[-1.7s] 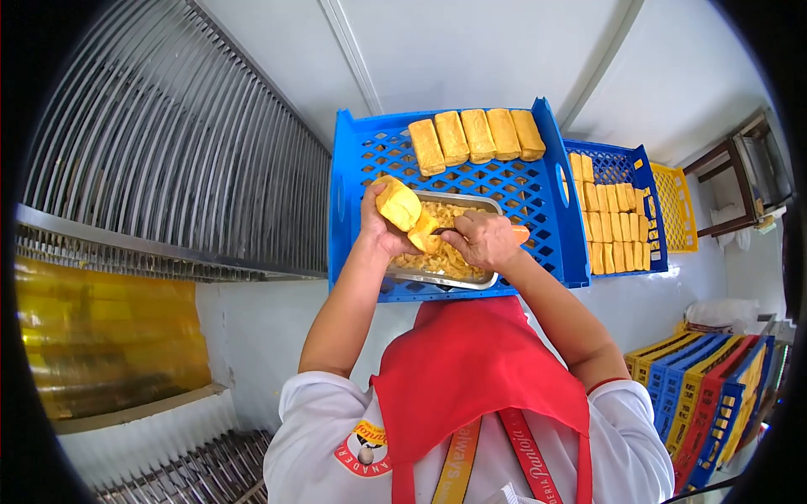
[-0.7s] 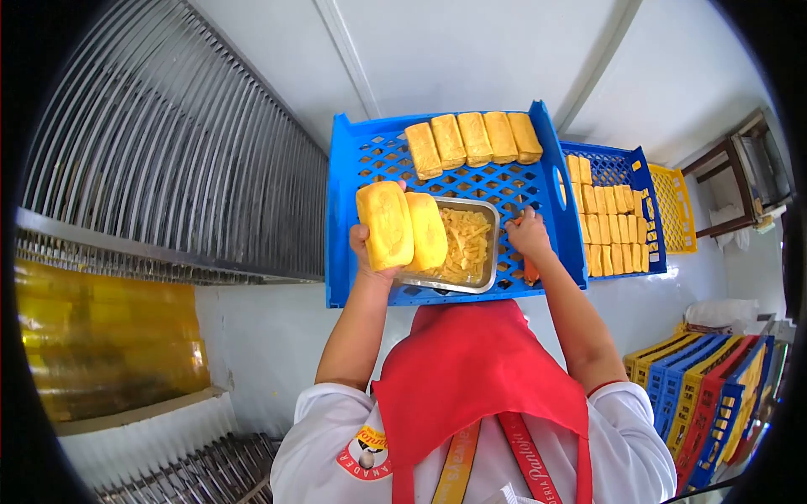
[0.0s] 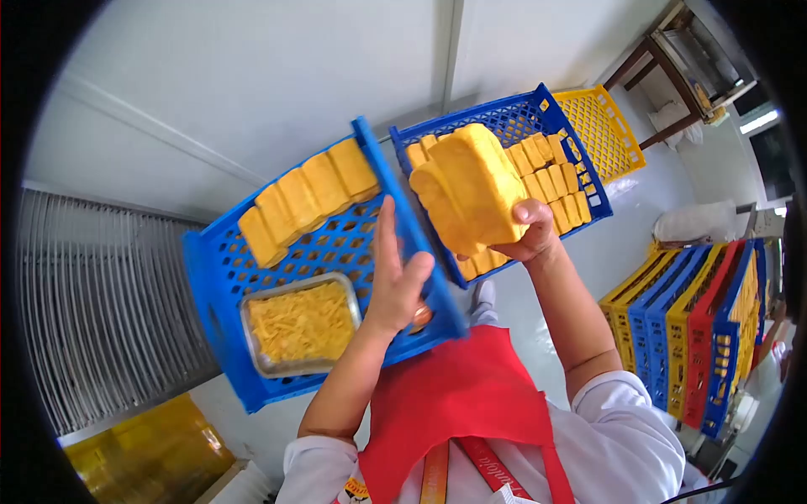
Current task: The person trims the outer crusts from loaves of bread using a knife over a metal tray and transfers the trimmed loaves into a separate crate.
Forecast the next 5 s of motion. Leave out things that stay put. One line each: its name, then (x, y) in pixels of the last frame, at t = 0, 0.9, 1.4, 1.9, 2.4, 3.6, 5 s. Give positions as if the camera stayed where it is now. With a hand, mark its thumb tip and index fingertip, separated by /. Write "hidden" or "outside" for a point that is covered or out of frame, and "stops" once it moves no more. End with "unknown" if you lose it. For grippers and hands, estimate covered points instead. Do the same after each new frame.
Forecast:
orange-handled knife: (419, 309) (419, 309) (419, 309) (419, 309) (378, 276) hidden (258, 369)
pair of yellow bread loaves: (470, 189) (503, 119) (497, 134) stops
pair of yellow bread loaves: (270, 226) (270, 226) (270, 226) (270, 226) (257, 226) (304, 450) (272, 384)
left hand: (428, 265)/(385, 202) (469, 250)/(436, 217) (470, 247)/(435, 210) (279, 216)/(251, 222) (279, 248)/(238, 224) (310, 475)/(276, 440) (294, 417)/(224, 364)
right hand: (518, 213)/(458, 183) (496, 135)/(504, 114) (493, 164)/(498, 153) (451, 194)/(447, 184) (394, 316)/(389, 291) (265, 414)/(268, 399) (252, 356)/(278, 339)

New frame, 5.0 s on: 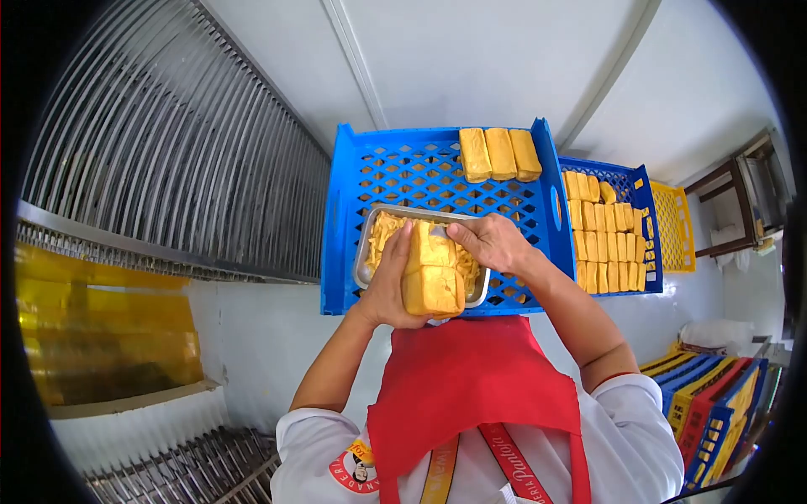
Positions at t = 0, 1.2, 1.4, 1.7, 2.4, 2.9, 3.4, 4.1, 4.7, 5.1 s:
orange-handled knife: (464, 236) (486, 255) (484, 258) (486, 262) (464, 265) (467, 252) (460, 263) (467, 281) (465, 254) (467, 246)
pair of yellow bread loaves: (432, 270) (410, 286) (410, 288) (406, 276) (416, 247) (397, 233) (398, 231) (400, 236) (401, 243) (405, 249)
left hand: (433, 313)/(409, 222) (401, 320)/(427, 241) (400, 319)/(429, 242) (395, 309)/(419, 231) (416, 288)/(398, 200) (414, 262)/(379, 209) (418, 255)/(376, 215) (421, 262)/(379, 219) (386, 217)/(411, 219) (400, 218)/(426, 225)
right hand: (448, 227)/(455, 234) (446, 261)/(468, 264) (442, 274)/(475, 271) (450, 256)/(474, 273) (436, 289)/(456, 274) (448, 240)/(460, 259) (446, 247)/(459, 263) (449, 235)/(454, 280) (430, 253)/(453, 256) (422, 263)/(446, 253)

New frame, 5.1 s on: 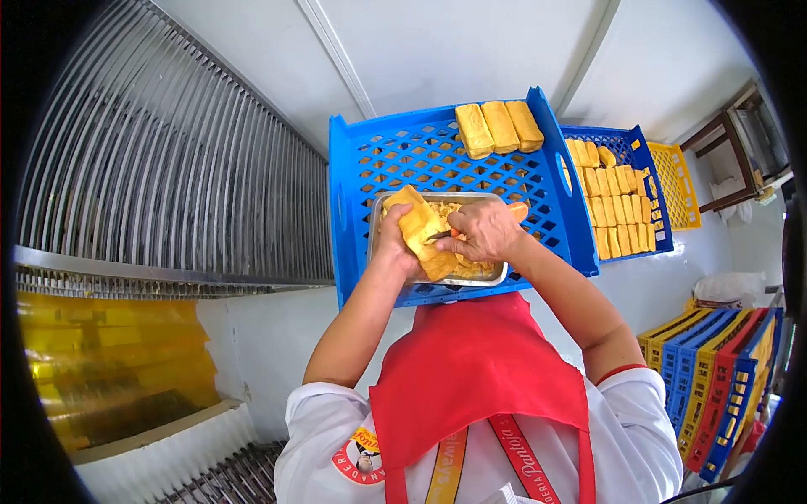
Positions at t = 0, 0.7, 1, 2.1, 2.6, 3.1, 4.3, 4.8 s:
orange-handled knife: (480, 223) (482, 234) (485, 231) hidden (499, 225) stops
pair of yellow bread loaves: (420, 233) (413, 220) (418, 219) (593, 120) (656, 176) (629, 145) (616, 151) (616, 151)
left hand: (410, 201)/(438, 206) (378, 193)/(412, 191) (384, 191)/(418, 191) (529, 137)/(546, 147) (563, 183)/(549, 157) (561, 188)/(546, 163) (582, 170)/(565, 158) (492, 137)/(477, 124)
right hand: (441, 244)/(464, 231) (456, 230)/(477, 235) (445, 241)/(473, 235) (588, 170)/(593, 118) (653, 180)/(662, 173) (627, 151)/(638, 154) (598, 190)/(597, 182) (528, 246)/(520, 231)

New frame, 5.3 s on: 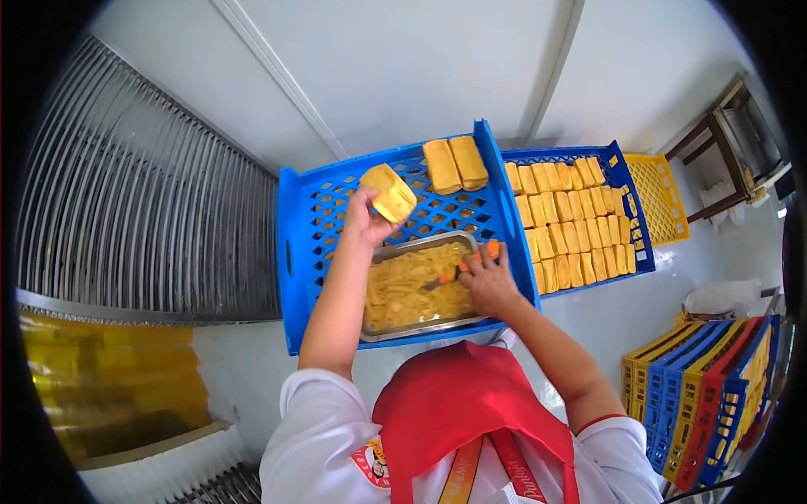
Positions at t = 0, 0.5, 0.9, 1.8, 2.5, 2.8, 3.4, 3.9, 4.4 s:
orange-handled knife: (464, 267) (474, 273) (450, 268) (451, 274) (467, 287) (469, 291) (457, 280) (472, 289) (462, 289)
yellow bread loaf: (388, 194) (388, 250) (393, 250) (401, 253) (419, 268) (418, 263) (404, 254) (385, 255) (409, 270)
left hand: (377, 189)/(391, 183) (374, 241)/(392, 239) (390, 249)/(396, 238) (392, 244)/(400, 241) (406, 244)/(420, 255) (404, 237)/(416, 244) (396, 245)/(404, 244) (396, 266)/(373, 242) (410, 277)/(402, 253)
right hand: (473, 290)/(461, 273) (467, 280)/(461, 266) (439, 268)/(440, 257) (426, 273)/(443, 281) (432, 282)/(450, 284) (430, 288)/(456, 294) (437, 274)/(452, 281) (454, 280)/(466, 283) (433, 277)/(451, 287)

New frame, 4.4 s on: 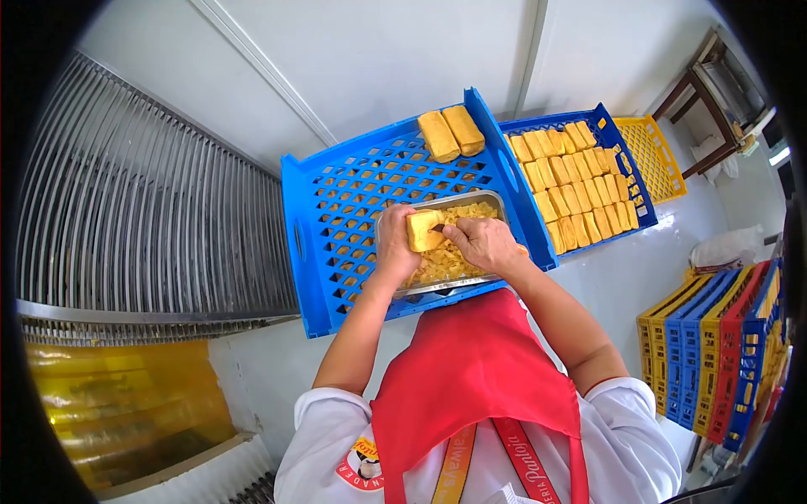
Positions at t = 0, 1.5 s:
orange-handled knife: (477, 239) (458, 251)
yellow bread loaf: (421, 231) (406, 223)
right hand: (447, 229)/(465, 240) (425, 246)/(454, 255)

